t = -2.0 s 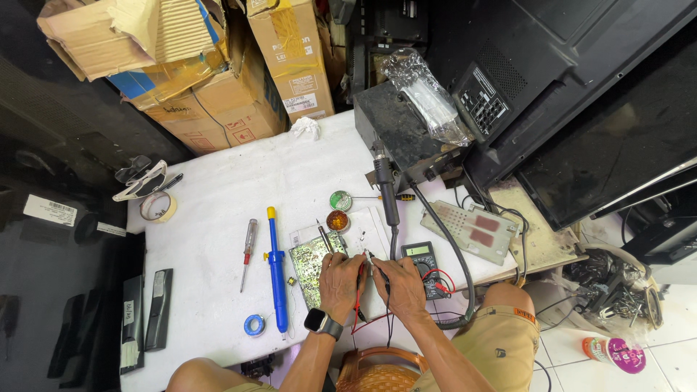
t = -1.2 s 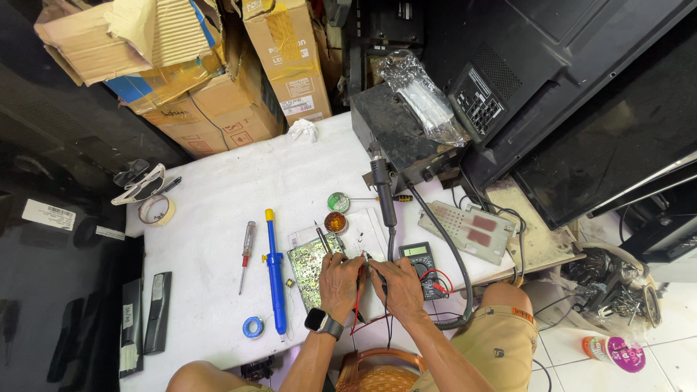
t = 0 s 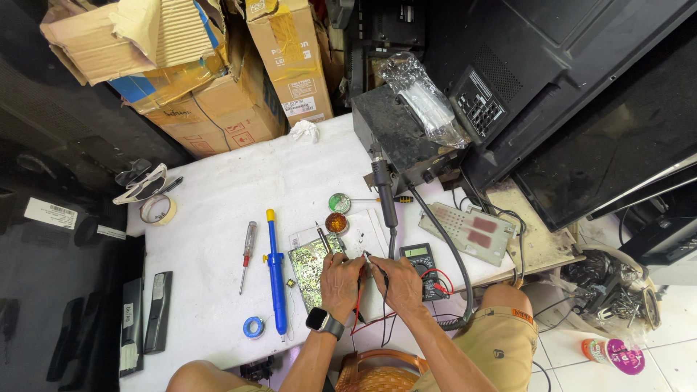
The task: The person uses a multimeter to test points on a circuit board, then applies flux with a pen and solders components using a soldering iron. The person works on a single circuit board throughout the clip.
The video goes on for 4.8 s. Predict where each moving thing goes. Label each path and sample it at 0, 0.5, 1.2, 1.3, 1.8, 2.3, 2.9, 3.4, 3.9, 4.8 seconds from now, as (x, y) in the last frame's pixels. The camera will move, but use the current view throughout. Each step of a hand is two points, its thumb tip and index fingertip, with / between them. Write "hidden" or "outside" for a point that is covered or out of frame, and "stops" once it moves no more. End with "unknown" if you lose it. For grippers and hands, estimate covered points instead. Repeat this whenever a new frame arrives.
red multimeter probe: (359, 294) (359, 294) (303, 308) (282, 310) (277, 299) (283, 296) (278, 302) stops
black multimeter probe: (381, 271) (381, 272) (376, 259) (370, 256) (363, 263) hidden hidden hidden hidden (361, 263)
orange soldering iron: (325, 240) (325, 240) (325, 240) (325, 240) (325, 240) (325, 240) (333, 268) (319, 273) (288, 301) (278, 289)
left hand: (361, 272)/(363, 269) (362, 274)/(363, 268) (314, 296)/(306, 284) (292, 300)/(290, 289) (278, 310)/(280, 286) (292, 308)/(290, 287) (353, 285)/(330, 301) (326, 294)/(319, 303) (303, 319)/(297, 317) (300, 307)/(293, 301)
right hand: (375, 266)/(369, 263) (375, 266)/(370, 263) (389, 256)/(370, 245) (389, 256)/(364, 244) (362, 267)/(362, 252) (366, 246)/(363, 240) (366, 253)/(365, 253) (365, 251)/(364, 252) (360, 254)/(361, 251) (336, 274)/(335, 272)

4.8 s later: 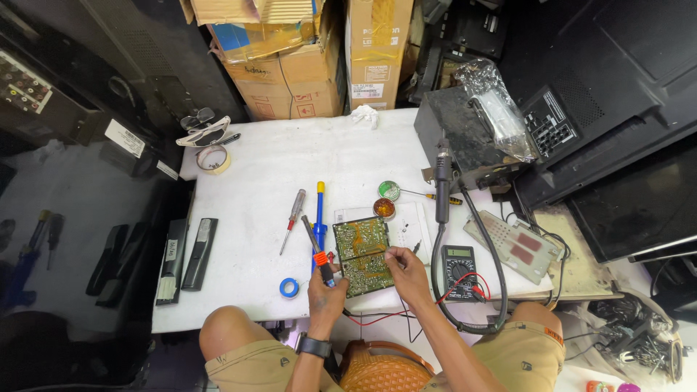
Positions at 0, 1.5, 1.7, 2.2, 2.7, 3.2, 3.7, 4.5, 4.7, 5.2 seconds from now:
black multimeter probe: (416, 248) (416, 248) (415, 252) (411, 260) (408, 267) (411, 263) stops
orange soldering iron: (321, 259) (332, 274) (329, 274) (340, 279) (343, 283) (354, 277) (443, 287) (483, 301) (476, 296) (471, 295)
green circuit board: (365, 256) (378, 277) stops
left hand: (344, 279)/(337, 272) (354, 296)/(347, 289) (352, 291)/(345, 288) (362, 295)/(359, 295) (364, 299)/(361, 300) (380, 297)/(375, 291) (460, 324)/(448, 302) (408, 245)/(405, 248) (406, 256)/(402, 245) (386, 237)/(382, 240)
right hand: (387, 256)/(385, 254) (403, 272)/(401, 274) (406, 254)/(405, 256) (409, 248)/(409, 249) (415, 248)/(412, 247) (402, 257)/(400, 241) (454, 305)/(439, 293) (470, 324)/(490, 310) (465, 319)/(480, 304) (462, 319)/(475, 301)

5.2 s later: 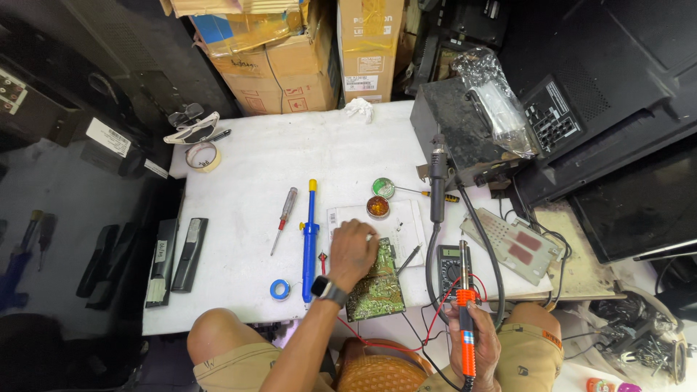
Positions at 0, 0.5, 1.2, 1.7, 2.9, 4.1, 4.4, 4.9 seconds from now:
orange soldering iron: (466, 297) (425, 280) (419, 280) (425, 278) (403, 300) (402, 303) (403, 300) (406, 294)
blue desoldering pump: (310, 236) (310, 236) (310, 236) (303, 232) (342, 348) (324, 247) (325, 249) (323, 261)
left hand: (378, 238)/(374, 241) (332, 234)/(329, 236) (336, 229)/(337, 229) (320, 233)/(298, 219) (355, 353)/(344, 332) (335, 255)/(332, 258) (341, 262)/(334, 261) (345, 270)/(337, 267)
right hand: (455, 324)/(468, 307) (423, 310)/(431, 284) (418, 309)/(425, 286) (427, 308)/(431, 287) (420, 336)/(404, 317) (378, 339)/(390, 317) (377, 335)/(391, 312) (379, 328)/(393, 305)

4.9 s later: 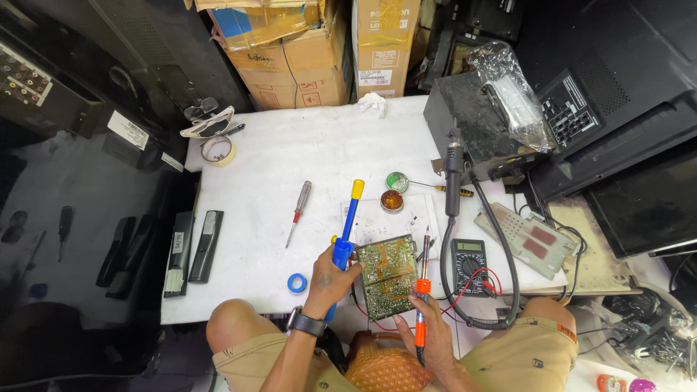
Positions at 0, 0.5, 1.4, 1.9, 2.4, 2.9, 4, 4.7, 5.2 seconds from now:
orange soldering iron: (423, 286) (420, 289) (410, 270) stops
blue desoldering pump: (342, 253) (338, 252) (327, 223) (333, 206) (333, 222) stops
left hand: (363, 262)/(354, 259) (359, 260)/(354, 249) (336, 233)/(323, 219) (342, 227)/(339, 220) (356, 226)/(354, 228) (353, 225)/(350, 227) (356, 225)/(356, 227) (343, 236)/(347, 235) (339, 244)/(343, 247)
right hand: (396, 320)/(410, 296) (396, 322)/(409, 298) (402, 296)/(413, 271) stops

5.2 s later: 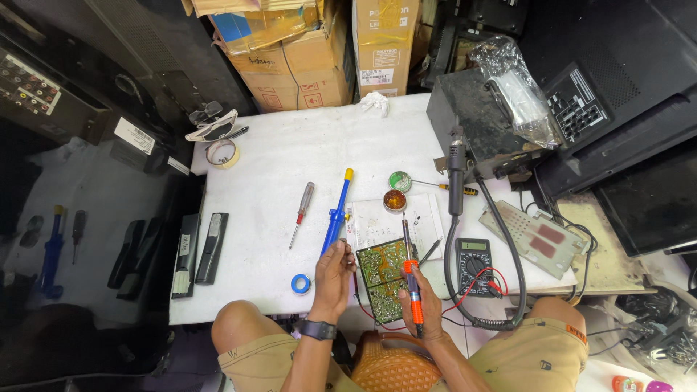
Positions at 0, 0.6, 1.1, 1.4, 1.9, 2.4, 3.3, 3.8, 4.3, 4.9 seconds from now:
left hand: (341, 245)/(345, 247) (351, 252)/(353, 250) (359, 259)/(361, 251) (360, 264)/(360, 252) (355, 254)/(358, 252) (363, 255)/(363, 255) (363, 261)/(351, 244) (366, 262)/(360, 253) (366, 252)/(363, 253) (367, 261)/(357, 246)

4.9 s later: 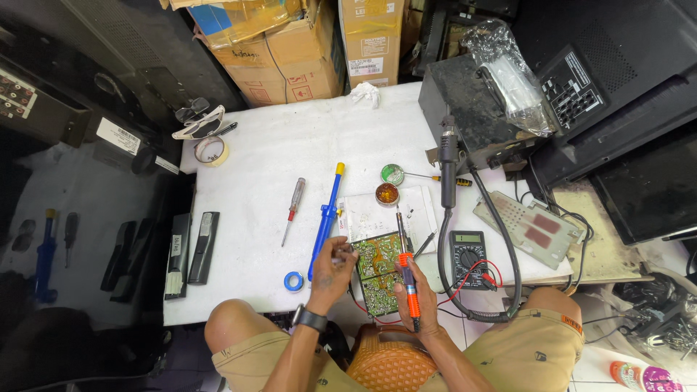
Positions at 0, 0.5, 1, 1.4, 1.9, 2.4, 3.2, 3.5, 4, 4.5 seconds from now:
orange soldering iron: (405, 260) (411, 260) (428, 263) (412, 259) (401, 231) (404, 228) stops
green circuit board: (382, 274) (385, 273) (373, 272) (362, 277) stops
left hand: (358, 257)/(349, 242) (362, 256)/(359, 248) (360, 242)/(359, 228) (371, 245)/(379, 237) stops
right hand: (397, 288)/(408, 261) (403, 288)/(414, 259) (423, 295)/(435, 263) (402, 285)/(403, 264) (388, 251)/(391, 236) (387, 251)/(394, 233) (386, 250)/(395, 230) stops

